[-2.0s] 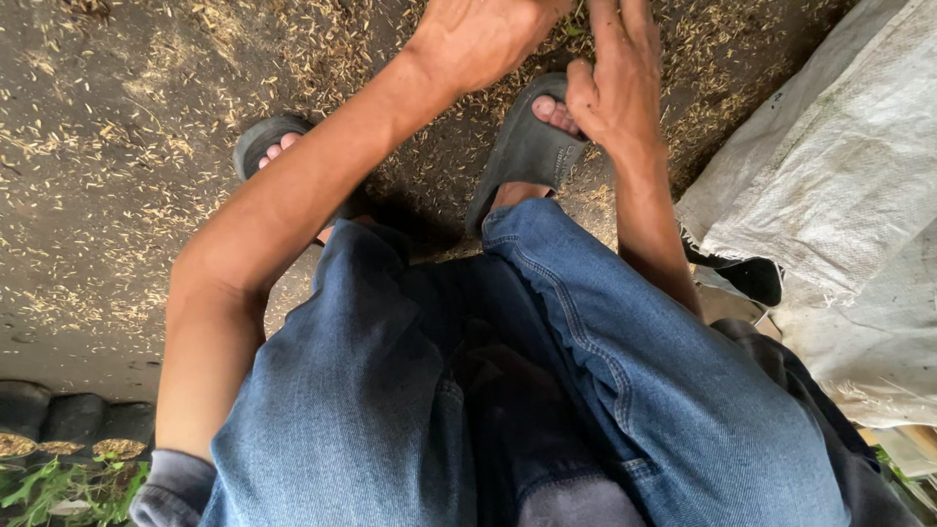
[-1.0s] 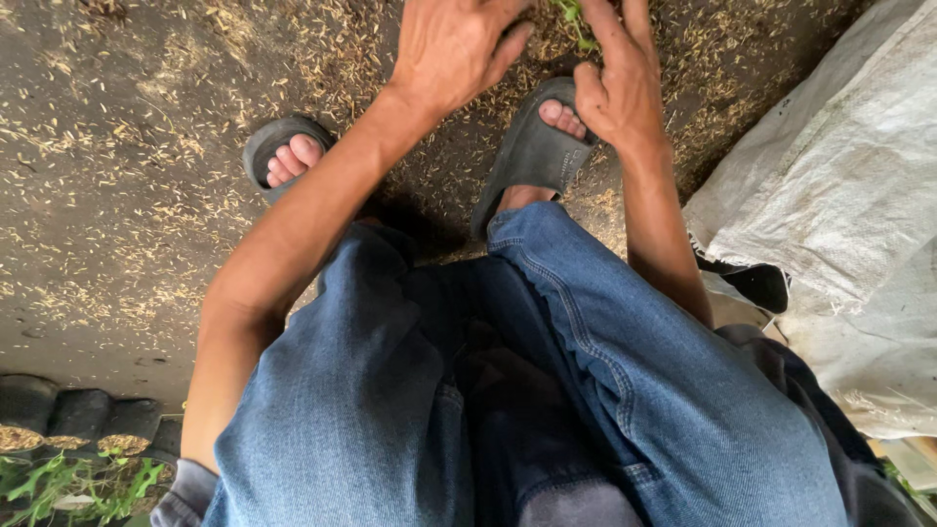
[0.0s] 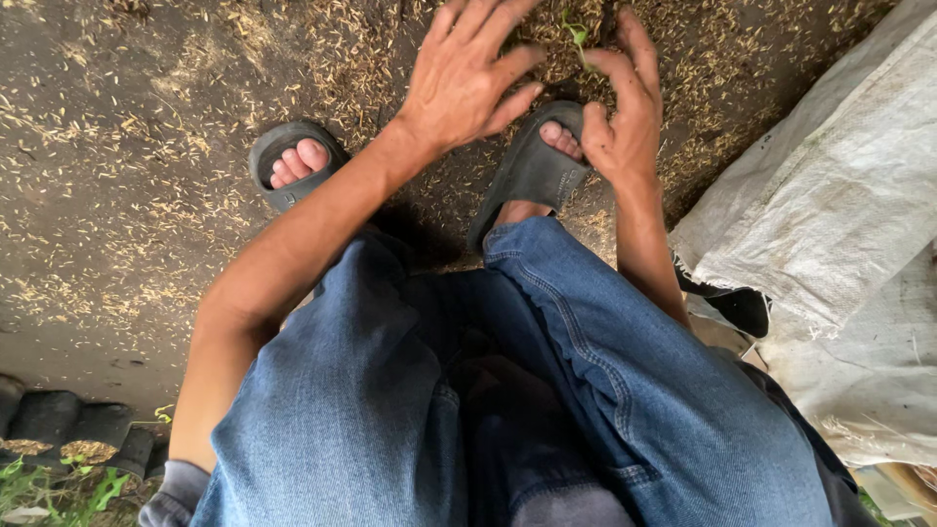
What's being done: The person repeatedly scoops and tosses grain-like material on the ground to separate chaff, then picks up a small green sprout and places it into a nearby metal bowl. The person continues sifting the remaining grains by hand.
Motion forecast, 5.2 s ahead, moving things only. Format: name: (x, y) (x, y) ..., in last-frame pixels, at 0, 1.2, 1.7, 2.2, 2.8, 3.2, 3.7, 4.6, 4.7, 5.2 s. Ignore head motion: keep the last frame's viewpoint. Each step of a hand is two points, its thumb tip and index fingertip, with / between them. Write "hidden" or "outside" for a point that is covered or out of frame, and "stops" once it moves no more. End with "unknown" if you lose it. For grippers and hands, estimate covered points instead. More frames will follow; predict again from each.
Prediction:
right hand: (595, 101)/(583, 54) (595, 94)/(593, 36) (605, 49)/outside (599, 85)/(602, 15) (542, 126)/(538, 43) (565, 122)/(552, 71) (558, 114)/(544, 48) (550, 106)/(548, 33) (588, 110)/(579, 71) (573, 74)/(568, 89)

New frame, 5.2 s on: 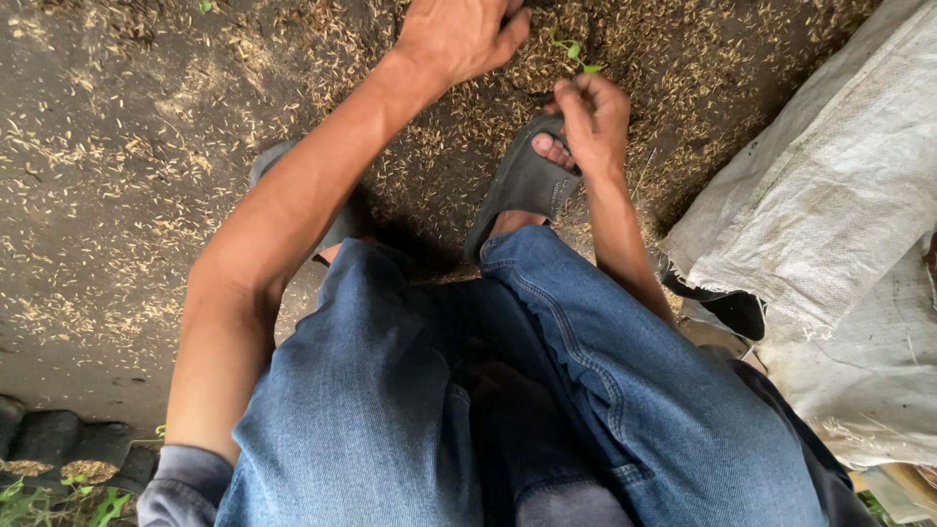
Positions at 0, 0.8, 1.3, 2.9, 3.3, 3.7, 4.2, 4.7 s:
left hand: (523, 14)/(500, 10) (502, 31)/(488, 27) (533, 97)/(588, 31) unknown
right hand: (562, 85)/(559, 100) (578, 82)/(573, 88) (600, 51)/outside unknown

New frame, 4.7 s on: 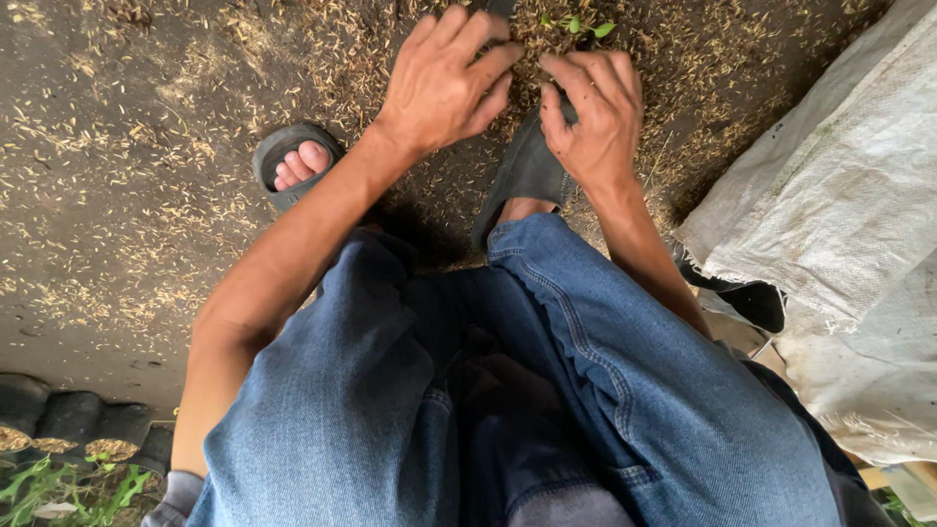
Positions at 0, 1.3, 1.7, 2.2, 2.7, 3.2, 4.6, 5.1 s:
black pot with green seedling: (536, 38) (536, 38) (536, 38) (560, 26) (557, 34) (556, 22) (150, 337) hidden
left hand: (501, 85)/(515, 53) (549, 73)/outside (531, 70)/outside (515, 18)/(492, 13) (514, 33)/(500, 21) (522, 46)/(494, 37) (161, 336)/(174, 316) unknown
right hand: (547, 85)/(550, 60) (586, 69)/(603, 28) (580, 58)/(593, 4) (593, 56)/(593, 68) (597, 63)/(597, 66) (564, 60)/(594, 50) outside outside

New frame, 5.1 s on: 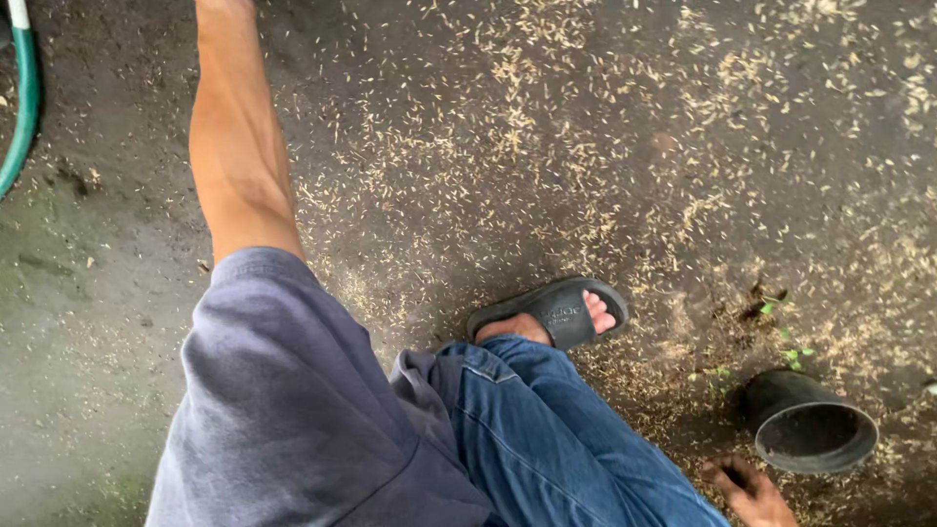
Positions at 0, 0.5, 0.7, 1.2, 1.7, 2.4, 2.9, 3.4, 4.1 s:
dark gray round plastic pot: (810, 426) (810, 426) (810, 426) hidden hidden hidden outside outside outside
right hand: (709, 463)/(701, 455) (759, 470)/(752, 444) (804, 395)/(809, 368) unknown

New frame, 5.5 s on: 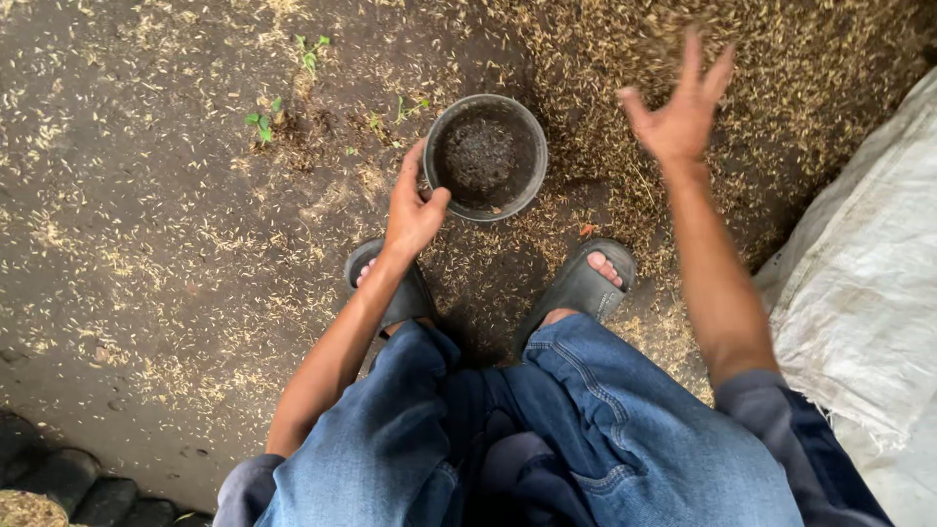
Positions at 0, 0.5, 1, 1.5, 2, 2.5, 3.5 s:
dark gray round plastic pot: (485, 157) (482, 165) (489, 163) (486, 167) (480, 169) (495, 172) (473, 174)

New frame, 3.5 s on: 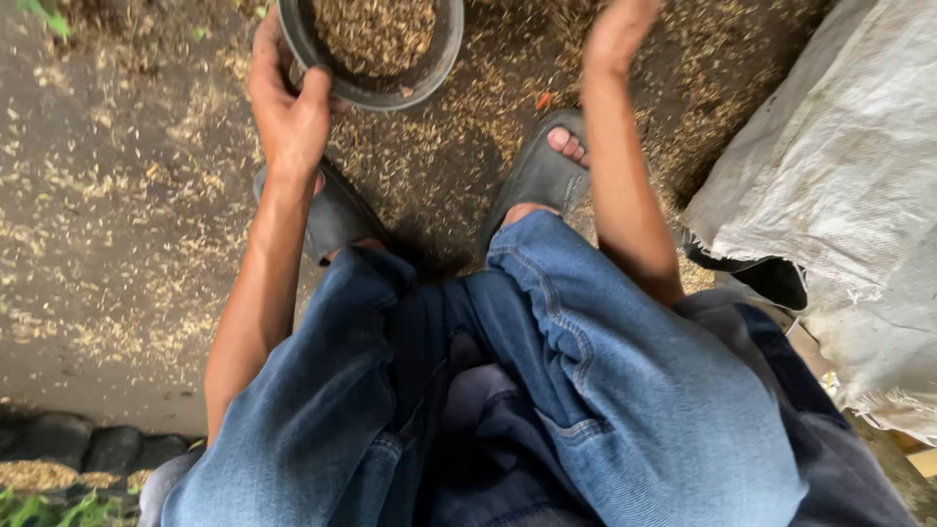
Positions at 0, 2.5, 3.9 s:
right hand: outside (621, 52)/(653, 21) unknown

